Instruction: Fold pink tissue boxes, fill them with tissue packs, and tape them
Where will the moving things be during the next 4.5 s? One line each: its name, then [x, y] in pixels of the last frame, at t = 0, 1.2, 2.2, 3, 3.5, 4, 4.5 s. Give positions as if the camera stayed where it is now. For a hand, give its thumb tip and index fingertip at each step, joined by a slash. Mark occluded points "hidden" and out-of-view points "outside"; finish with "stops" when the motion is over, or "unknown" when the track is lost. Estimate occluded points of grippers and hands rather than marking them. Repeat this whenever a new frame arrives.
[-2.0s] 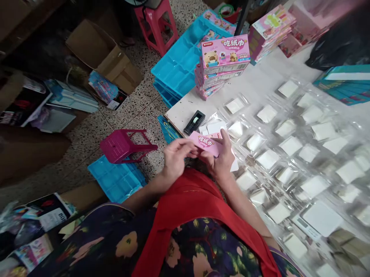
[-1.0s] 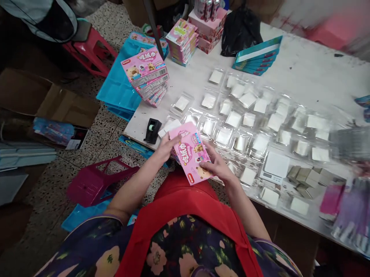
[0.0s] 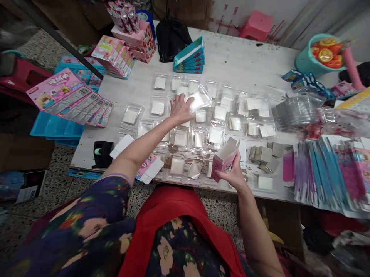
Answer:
pink tissue box: [225, 160] [149, 192] [157, 187] [135, 196] [125, 197] [120, 185] [124, 185]
left hand: [194, 117]/[193, 101] [142, 181]/[135, 155] unknown
right hand: [215, 170]/[233, 148] [162, 177]/[168, 157] [158, 166]/[164, 161] [142, 171]/[148, 163] [129, 169]/[132, 167] [98, 179]/[108, 162] [104, 183]/[108, 165]

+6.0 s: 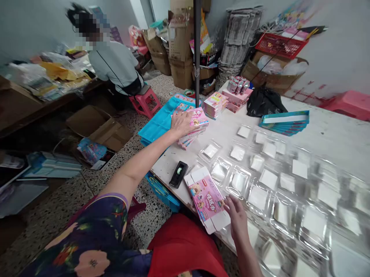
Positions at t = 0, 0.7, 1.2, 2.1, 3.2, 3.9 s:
pink tissue box: [206, 198] [210, 198] [224, 218] [216, 236] [201, 237] [193, 217]
left hand: [199, 125]/[192, 111] [206, 186]/[202, 179] [213, 206]/[210, 202] [221, 195]/[221, 196] [207, 214]/[212, 210] [175, 182]/[175, 180]
right hand: [228, 198]/[229, 195] [225, 213]/[225, 215] [236, 223]/[230, 214] [231, 209]/[230, 211] [211, 207]/[213, 201] [178, 196]/[182, 181]

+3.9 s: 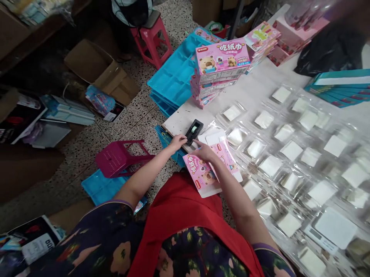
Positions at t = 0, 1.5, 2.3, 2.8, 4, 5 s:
pink tissue box: [202, 172] [246, 166] [283, 168] [288, 175] [348, 239] [343, 221]
white tissue pack in clear tray: [291, 150] [291, 150] [291, 150] [291, 150] [300, 150] hidden
left hand: [186, 140]/[187, 138] [241, 159]/[232, 152] [270, 167]/[252, 150] [263, 180]/[267, 170] [303, 162]/[301, 142] [347, 224]/[346, 194]
right hand: [190, 153]/[194, 141] [235, 166]/[259, 159] [285, 176]/[297, 166] [322, 181]/[303, 165] [319, 232]/[356, 229] [292, 216]/[333, 193]

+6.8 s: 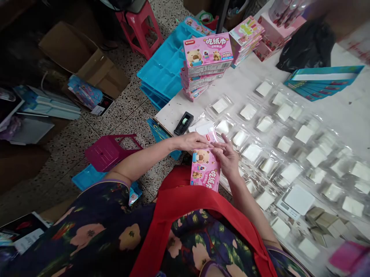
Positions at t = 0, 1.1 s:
pink tissue box: [206, 167] [185, 157]
left hand: [208, 147]/[211, 147] [173, 139]/[172, 140]
right hand: [214, 148]/[212, 147] [176, 142]/[184, 133]

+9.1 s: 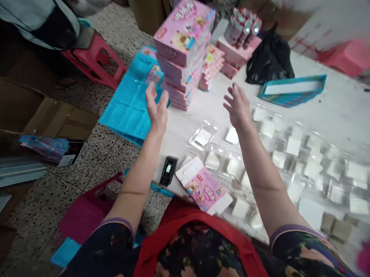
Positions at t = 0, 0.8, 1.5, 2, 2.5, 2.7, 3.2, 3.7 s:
pink tissue box: [204, 188] [209, 198] [239, 215] [224, 228] [201, 235] [203, 239] [204, 239] [191, 217]
left hand: [166, 92]/[158, 85] [199, 179]/[195, 173] [213, 187]/[206, 178] [228, 208]/[225, 176] [214, 188]/[214, 185] [211, 192]/[217, 185] [198, 199]/[199, 192] [166, 180]/[166, 179]
right hand: [241, 89]/[232, 85] [218, 197]/[218, 198] [239, 202]/[233, 194] [228, 195]/[241, 176] [213, 191]/[221, 174] [207, 197]/[222, 174] [210, 195]/[208, 191] [172, 202]/[171, 180]

